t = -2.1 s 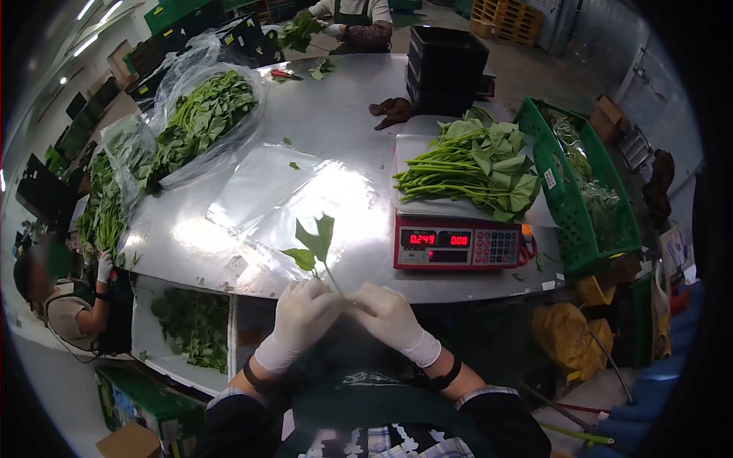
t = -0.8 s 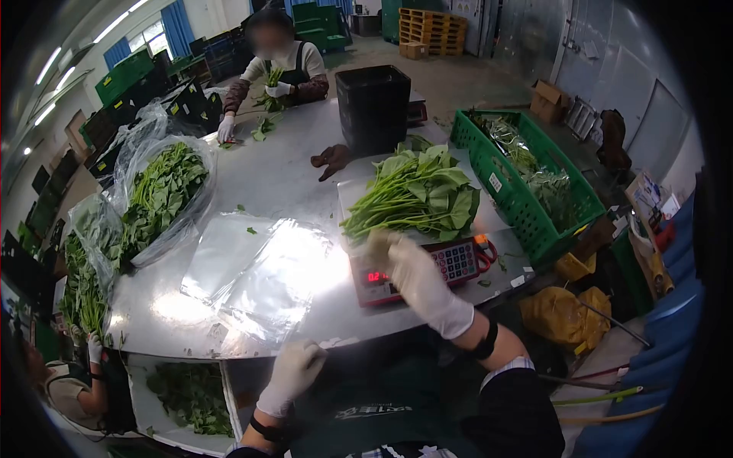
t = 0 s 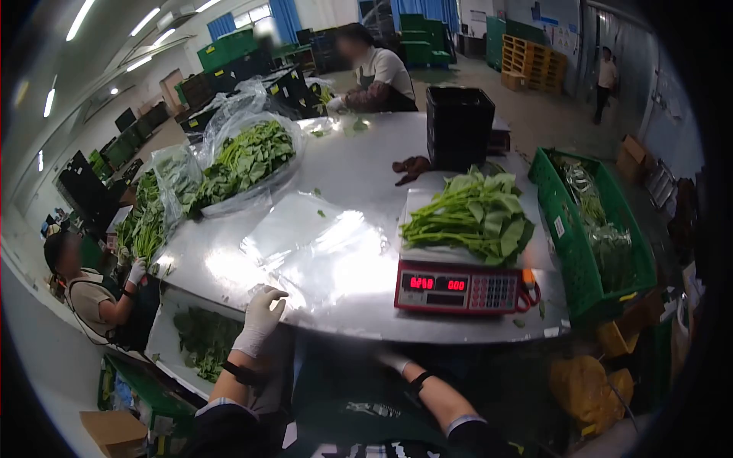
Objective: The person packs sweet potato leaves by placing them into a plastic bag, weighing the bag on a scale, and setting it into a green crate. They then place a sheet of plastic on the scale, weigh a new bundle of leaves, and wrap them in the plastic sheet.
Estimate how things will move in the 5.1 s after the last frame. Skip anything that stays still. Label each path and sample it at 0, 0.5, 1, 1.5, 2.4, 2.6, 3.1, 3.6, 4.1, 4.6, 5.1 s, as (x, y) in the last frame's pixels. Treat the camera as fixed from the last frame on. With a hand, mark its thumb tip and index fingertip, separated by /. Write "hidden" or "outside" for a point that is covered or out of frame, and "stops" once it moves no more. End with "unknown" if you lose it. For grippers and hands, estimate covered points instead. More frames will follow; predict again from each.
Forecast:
large bundle of sweet potato leaves: hidden hidden hidden hidden hidden (199, 197) (199, 197) (199, 197) (200, 195) (196, 193) (164, 154)
left hand: (283, 302)/(285, 295) (269, 277)/(261, 265) (267, 283)/(262, 265) (268, 281)/(259, 265) (179, 167)/(181, 165) (208, 178)/(197, 179) (237, 159)/(214, 153) (215, 177)/(210, 182) (210, 189)/(193, 187) (204, 192)/(198, 187) (167, 156)/(169, 149)
right hand: (368, 358)/(368, 358) (361, 364)/(362, 358) (351, 349)/(356, 347) (350, 348)/(356, 346) (199, 141)/(201, 138) (261, 209)/(262, 196) (281, 223)/(280, 218) (282, 223)/(281, 220) stops

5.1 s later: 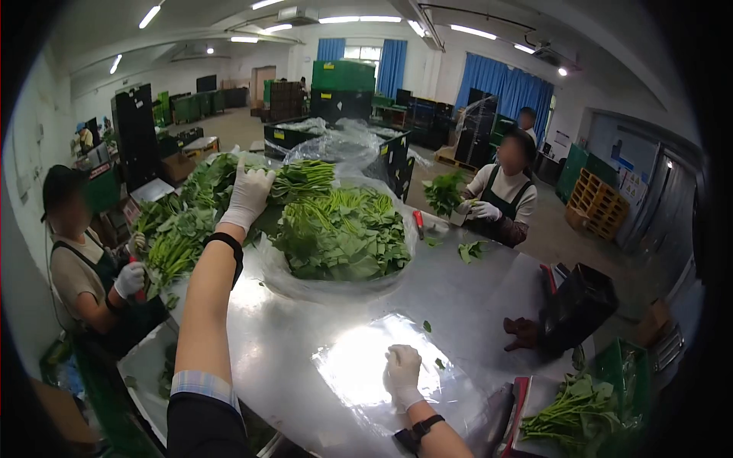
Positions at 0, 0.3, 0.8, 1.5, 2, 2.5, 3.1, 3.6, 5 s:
large bundle of sweet potato leaves: (258, 181) (285, 147) (412, 349) (462, 371) (415, 389) stops
left hand: (261, 187)/(268, 178) (271, 156)/(288, 126) (393, 379)/(425, 356) (476, 407)/(500, 404) (372, 408)/(397, 394) (344, 392)/(359, 384) (326, 410)/(333, 401) (332, 421)/(334, 417) (309, 448)/(304, 441)
right hand: (391, 356)/(389, 353) (395, 355)/(401, 341) (438, 422)/(395, 426) outside (400, 452)/(384, 449) outside outside outside outside

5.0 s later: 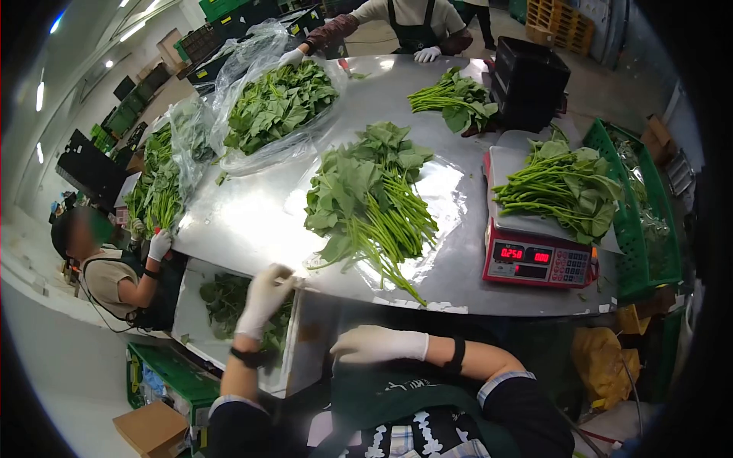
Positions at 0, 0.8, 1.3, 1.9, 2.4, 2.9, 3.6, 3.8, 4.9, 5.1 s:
small bunch of sweet potato sprigs: hidden hidden hidden (319, 192) (398, 225) (429, 239) (439, 223) (461, 212) (386, 226) (382, 234)
left hand: (292, 280)/(287, 276) (206, 297)/(197, 301) (356, 255)/(348, 245) (342, 266)/(336, 259) (406, 306)/(398, 303) (393, 296)/(388, 296) (355, 292)/(346, 297) (254, 279)/(259, 283) (395, 293)/(397, 286) (395, 294)/(396, 288)
right hand: (344, 360)/(336, 352) (402, 295)/(396, 284) (401, 282)/(398, 268) (384, 274)/(380, 259) (407, 284)/(402, 281) (409, 284)/(402, 284) (394, 285)/(387, 286) (437, 259)/(428, 262) (391, 301)/(390, 288) (391, 302)/(391, 289)

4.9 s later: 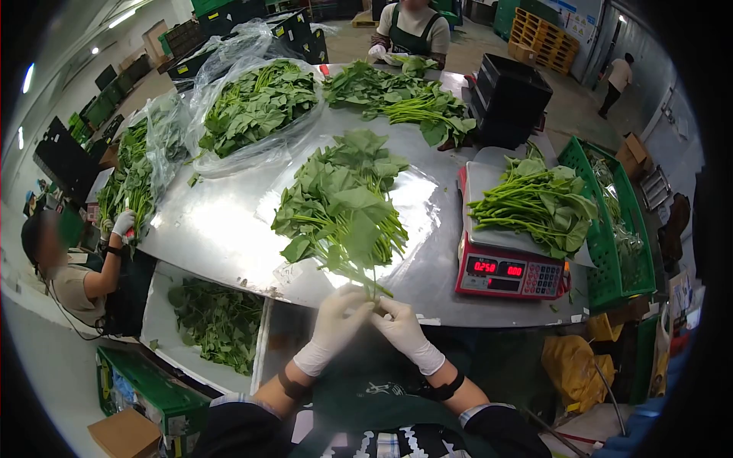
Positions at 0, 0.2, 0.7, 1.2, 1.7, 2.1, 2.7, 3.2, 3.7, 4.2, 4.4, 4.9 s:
small bunch of sweet potato sprigs: (362, 238) (357, 246) (256, 251) (357, 247) (364, 251) (386, 246) (363, 246) (369, 255) (370, 255) (363, 256) (363, 248) (366, 260)
broad sweet potato leaf: hidden hidden hidden hidden hidden (433, 222) (404, 312) (419, 259) (411, 256) (420, 258) (418, 253) (204, 250)
left hand: (370, 306)/(372, 299) (370, 306)/(370, 300) (288, 278)/(297, 270) (355, 318)/(358, 309) (363, 326)/(364, 317) (362, 314)/(366, 310) (346, 301)/(348, 294) (353, 307)/(352, 300) (350, 306)/(348, 300) (350, 312)/(353, 305) (354, 311)/(357, 305) (367, 324)/(370, 322)
right hand: (366, 313)/(364, 300) (366, 314)/(365, 301) (367, 312)/(361, 304) (387, 283)/(379, 260) (407, 266)/(396, 242) (428, 235)/(425, 225) (392, 309)/(395, 301) (374, 304)/(366, 291) (364, 302)/(369, 297) (375, 290)/(376, 286) (374, 287)/(376, 286) (270, 342)/(243, 331)

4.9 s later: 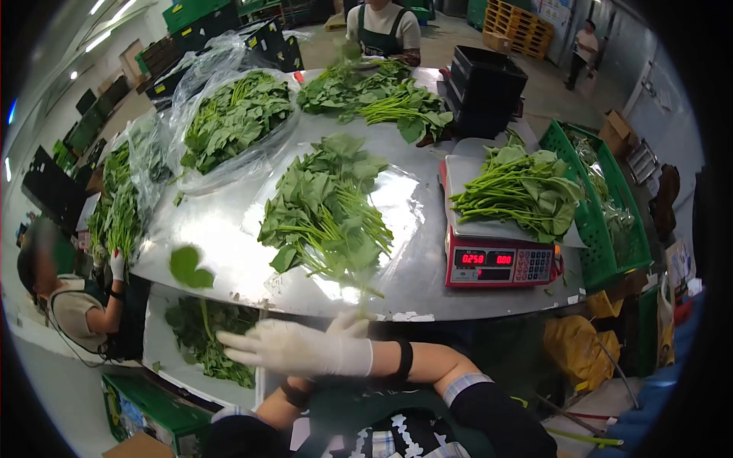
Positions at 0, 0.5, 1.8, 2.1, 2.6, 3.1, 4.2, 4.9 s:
small bunch of sweet potato sprigs: (353, 263) (280, 246) (273, 247) (273, 250) (274, 250) (275, 255) (278, 256) (286, 256)
left hand: (360, 327)/(363, 324) (306, 294)/(317, 296) (319, 287)/(320, 282) (318, 290)/(321, 286) (317, 294)/(322, 287) (314, 290)/(321, 282) (319, 301)/(324, 294) (322, 294)/(329, 294)
right hand: (264, 353)/(236, 345) (384, 233)/(385, 225) (342, 312)/(343, 303) (343, 316)/(343, 304) (341, 321)/(343, 309) (341, 321)/(346, 313) (305, 313)/(304, 305) (344, 285)/(347, 286)

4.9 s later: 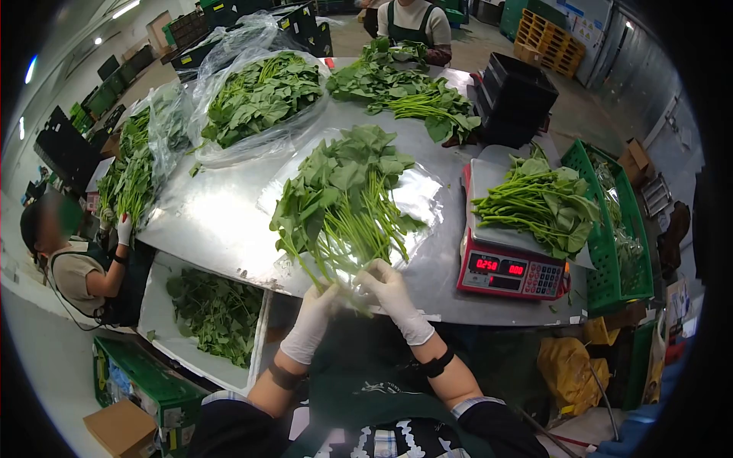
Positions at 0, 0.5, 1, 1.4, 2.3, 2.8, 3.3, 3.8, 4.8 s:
small bunch of sweet potato sprigs: (302, 238) (304, 238) (311, 240) (310, 241) (291, 258) (298, 238) (305, 253) (298, 251) (253, 266)
left hand: (334, 281)/(341, 282) (340, 289)/(348, 288) (344, 295)/(343, 295) (340, 285)/(341, 286) (323, 287)/(328, 267) (323, 277)/(335, 272) (326, 281)/(337, 277) (323, 282)/(337, 276) (292, 270)/(301, 264)
right hand: (358, 274)/(361, 276) (355, 278)/(361, 275) (346, 287)/(347, 285) (357, 289)/(359, 284) (367, 271)/(366, 261) (343, 296)/(341, 282) (339, 297)/(344, 292) (302, 330)/(294, 315) (374, 271)/(370, 264)

